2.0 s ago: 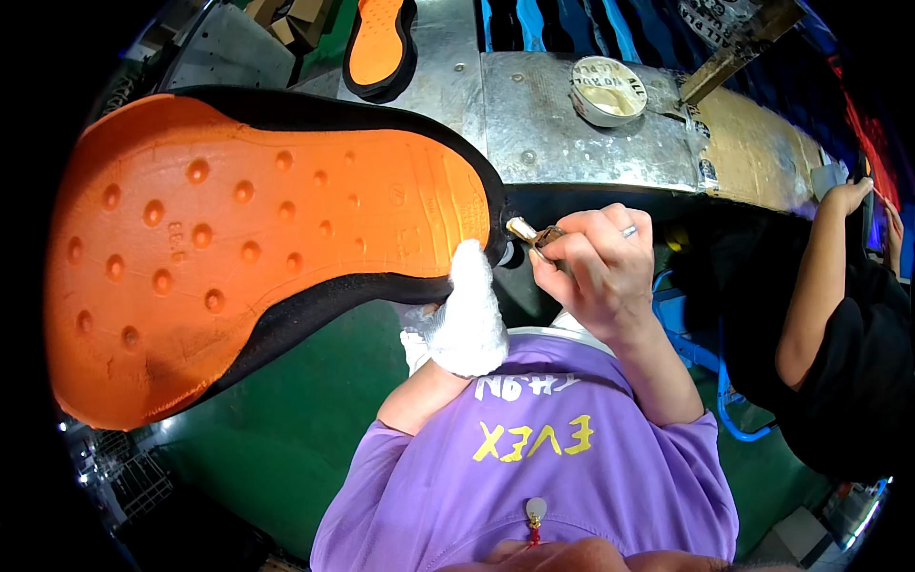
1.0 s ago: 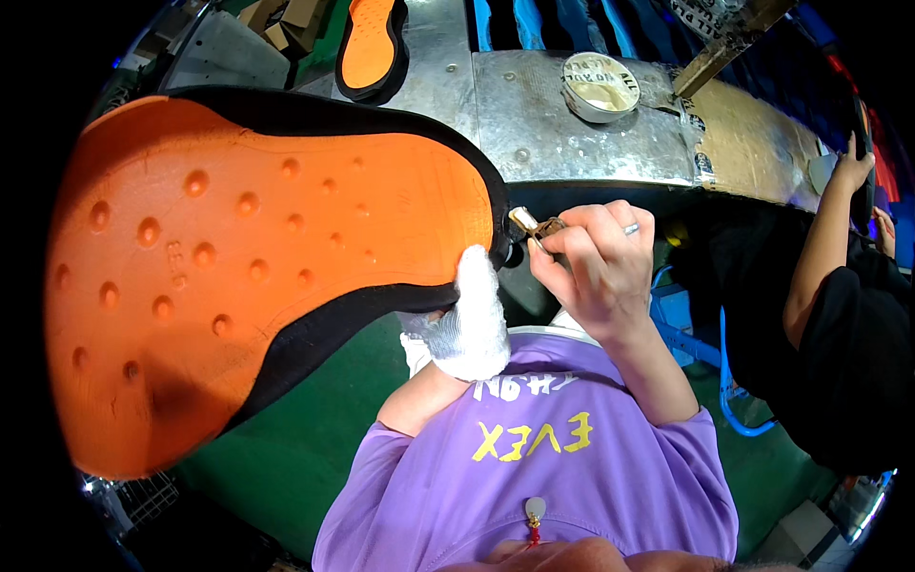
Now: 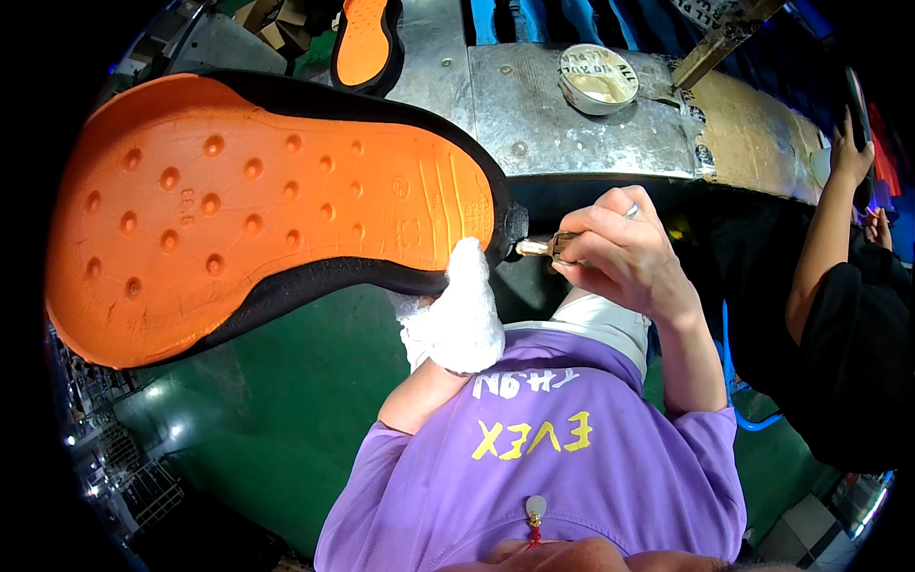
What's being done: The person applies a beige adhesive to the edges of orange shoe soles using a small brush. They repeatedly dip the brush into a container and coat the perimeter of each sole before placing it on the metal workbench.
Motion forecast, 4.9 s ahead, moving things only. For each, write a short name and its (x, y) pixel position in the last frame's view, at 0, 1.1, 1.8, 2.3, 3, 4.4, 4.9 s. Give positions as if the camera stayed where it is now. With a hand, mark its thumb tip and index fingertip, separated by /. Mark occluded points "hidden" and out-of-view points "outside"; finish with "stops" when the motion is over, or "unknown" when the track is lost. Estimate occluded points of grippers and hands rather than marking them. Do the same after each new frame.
small glue brush: (548, 246) (567, 208) (576, 266) (567, 270) (558, 273) (658, 156) (599, 92)
orange shoe sole with black rim: (279, 204) (278, 222) (321, 133) (738, 177) (736, 130) stops
orange shoe sole with black rim: (366, 36) (366, 36) (366, 36) (366, 36) (366, 36) (465, 154) (410, 157)
left hand: (450, 251)/(491, 268) (485, 268)/(459, 227) (508, 247)/(485, 223) (723, 214)/(722, 202) (362, 122)/(348, 95) (410, 236)/(405, 222) (428, 250)/(435, 231)
right hand: (569, 271)/(581, 262) (580, 225)/(597, 225) (590, 275)/(603, 271) (575, 272)/(579, 271) (563, 272)/(573, 276) (654, 161)/(661, 164) (600, 88)/(611, 87)

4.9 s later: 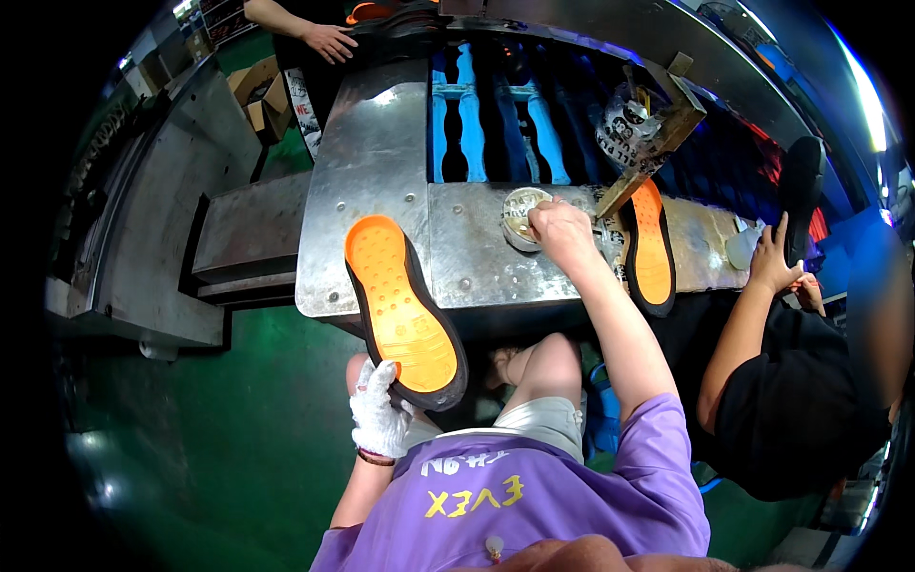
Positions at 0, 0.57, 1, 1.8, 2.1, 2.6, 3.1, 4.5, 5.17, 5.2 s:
small glue brush: (532, 229) (544, 218) (494, 333) (468, 325) (477, 326) (470, 351) (469, 341) (458, 336) stops
orange shoe sole with black rim: (402, 310) (404, 308) (297, 303) (270, 335) (280, 331) (290, 329) (283, 345) (282, 334) stops
left hand: (387, 367)/(392, 351) (403, 348)/(415, 325) (399, 351)/(400, 329) (414, 372)/(402, 363) (416, 371)/(403, 361) (414, 374)/(408, 359) (419, 372)/(412, 359) (416, 361)/(409, 353) stops
right hand: (533, 226)/(542, 224) (551, 227)/(556, 223) (515, 350)/(515, 344) (476, 339)/(484, 338) (485, 340)/(496, 340) (491, 371)/(494, 364) (475, 356)/(487, 355) (466, 343)/(481, 351) (466, 353)/(482, 358) (468, 351)/(483, 357)

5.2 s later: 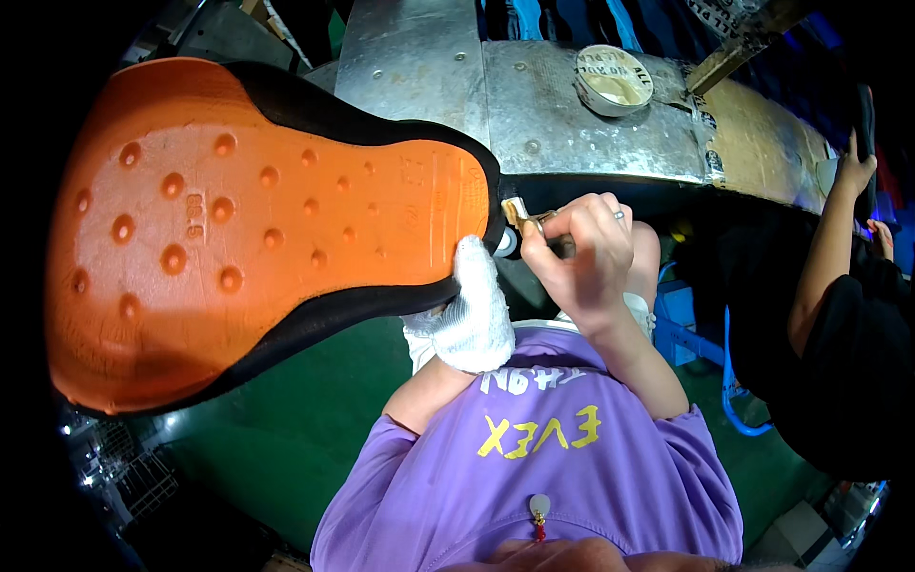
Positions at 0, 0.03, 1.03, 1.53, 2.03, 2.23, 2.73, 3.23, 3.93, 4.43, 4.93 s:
small glue brush: (522, 216) (525, 214) (531, 201) (541, 189) (537, 211) (540, 228) (554, 221) (559, 239) (556, 224) (568, 261) (563, 261)
orange shoe sole with black rim: (272, 222) (271, 221) (276, 251) (275, 228) (277, 212) (285, 199) (285, 207) (284, 216) (288, 213) (296, 157) (754, 183)
left hand: (468, 236)/(464, 228) (466, 237)/(464, 229) (484, 247)/(482, 230) (478, 248)/(461, 228) (463, 248)/(444, 227) (471, 251)/(453, 229) (472, 252)/(449, 229) (469, 255)/(450, 233) (470, 252)/(457, 241) (479, 258)/(478, 238) (735, 214)/(736, 193)
right hand: (535, 228)/(555, 235) (538, 226)/(557, 233) (543, 208)/(560, 218) (547, 200)/(567, 211) (554, 231)/(567, 225) (557, 253)/(567, 242) (574, 246)/(588, 241) (577, 264)/(591, 256) (572, 248)/(589, 241) (578, 278)/(590, 273) (564, 271)/(576, 255)

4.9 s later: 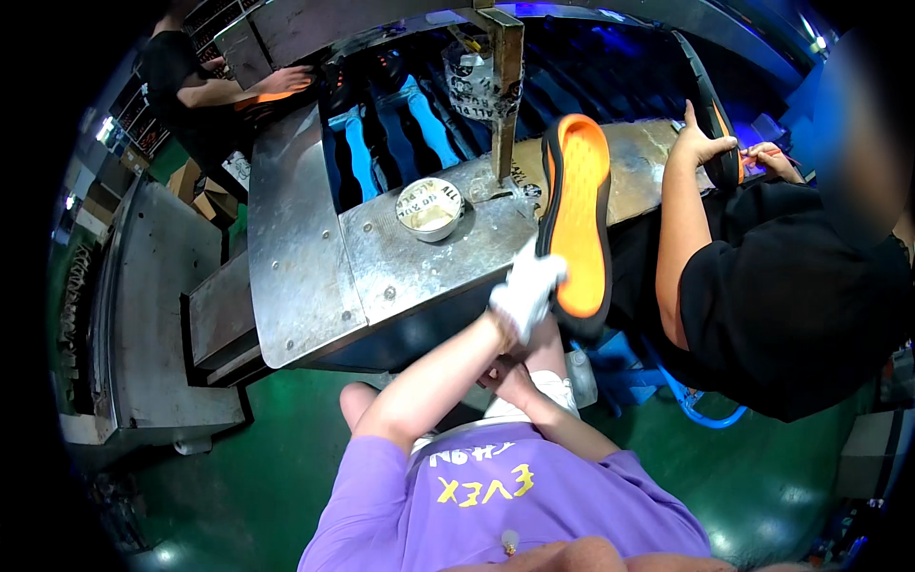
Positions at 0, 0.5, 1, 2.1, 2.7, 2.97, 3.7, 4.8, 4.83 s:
small glue brush: (463, 370) (472, 369) hidden (490, 314) (432, 209) (432, 213) (441, 208) hidden hidden
orange shoe sole with black rim: (578, 222) (573, 149) stops
orange shoe sole with black rim: hidden hidden hidden (194, 269) (194, 269) (194, 269) (209, 329) (217, 347) (211, 355)
left hand: (568, 261)/(567, 241) (465, 342)/(461, 327) (496, 333)/(491, 307) (385, 381)/(381, 359) (387, 400)/(381, 379) (352, 384)/(339, 362) (324, 322)/(326, 320) (336, 302)/(321, 288) (338, 307)/(321, 297)
right hand: (479, 375)/(484, 358) (474, 379)/(481, 376) (476, 382)/(481, 378) (503, 312)/(507, 309) (434, 209)/(444, 204) (430, 217)/(441, 210) (445, 208)/(449, 200) (482, 202)/(481, 195) (483, 208)/(481, 201)

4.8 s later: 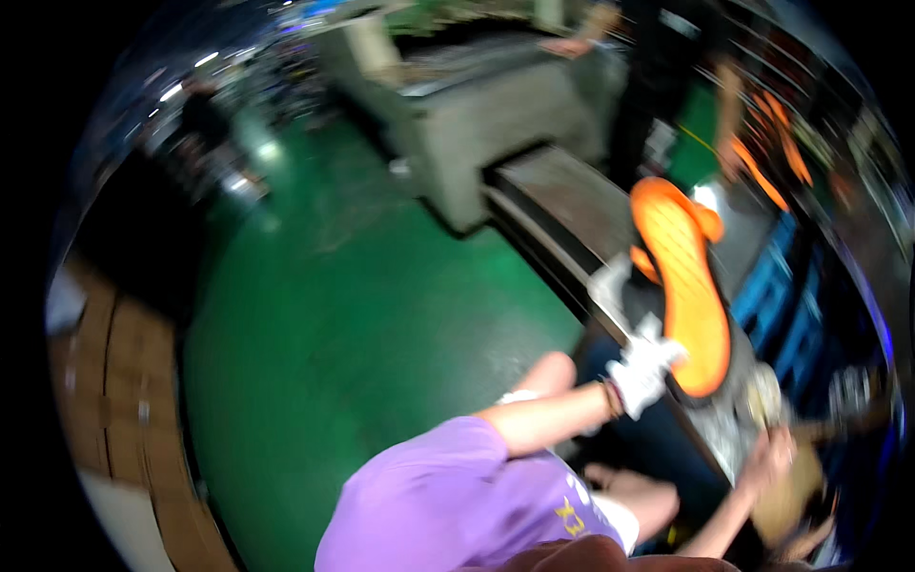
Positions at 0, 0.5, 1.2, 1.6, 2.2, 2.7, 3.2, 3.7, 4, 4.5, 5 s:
small glue brush: hidden (697, 426) (686, 407) (688, 405) (690, 409) (673, 437) (681, 423) (693, 420) (692, 420) (686, 427) (673, 429)
orange shoe sole with black rim: (683, 289) (814, 375) (800, 379) (744, 349) (758, 364) (758, 373) (768, 381) (775, 387) (752, 369) (769, 387) (776, 391)
left hand: (679, 353)/(675, 329) (656, 374)/(648, 343) (650, 393)/(643, 365) (659, 388)/(650, 354) (653, 387)/(633, 343) (643, 382)/(632, 353) (646, 391)/(622, 349) (643, 397)/(631, 366) (636, 394)/(632, 382) (642, 384)/(642, 376) (642, 387)/(640, 389)
right hand: (768, 433)/(772, 430) (686, 446)/(699, 444) (675, 421)/(688, 421) (684, 414)/(690, 423) (686, 421)/(693, 429) (672, 452)/(681, 452) (675, 434)/(682, 442) (685, 429)/(690, 440) (685, 428)/(688, 441) (678, 437)/(682, 449) (670, 438)/(675, 451)

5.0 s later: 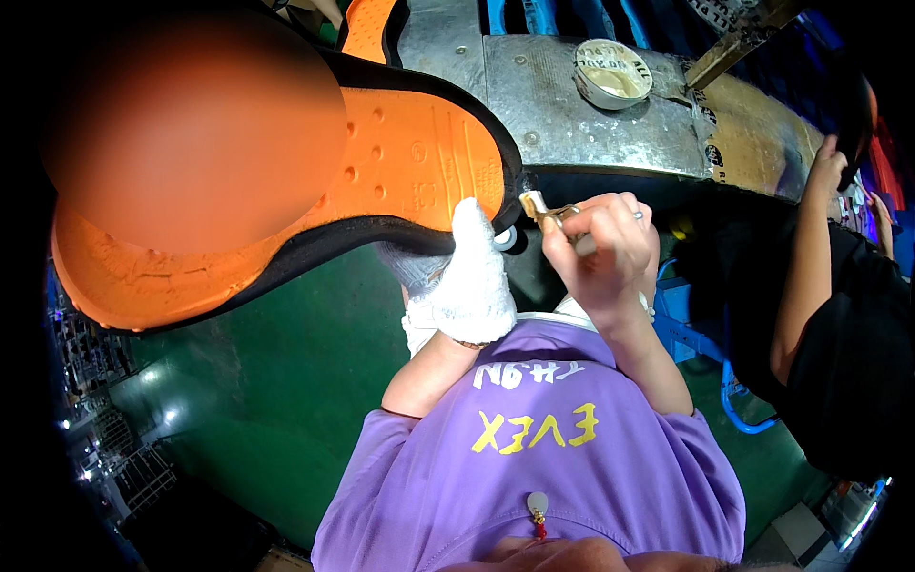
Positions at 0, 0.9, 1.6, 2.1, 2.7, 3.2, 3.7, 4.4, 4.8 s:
small glue brush: (543, 210) (546, 194) (552, 206) (559, 234) (573, 213) (591, 185) (569, 253) stops
orange shoe sole with black rim: (297, 164) (306, 178) (308, 159) (316, 151) (312, 184) (325, 174) (274, 144) (444, 112) (734, 211)
left hand: (450, 216)/(462, 211) (463, 219)/(454, 207) (454, 218)/(438, 201) (446, 221)/(459, 209) (474, 210)/(438, 196) (485, 235)/(454, 198) (300, 173)/(305, 141) (437, 186)/(447, 136) (678, 234)/(684, 193)
right hand: (551, 221)/(571, 231) (559, 199)/(580, 210) (571, 227)/(585, 220) (581, 260)/(592, 252) (581, 235)/(602, 240) (598, 205)/(612, 215) (581, 253)/(591, 260) (588, 254)/(596, 262) (589, 249)/(591, 248)

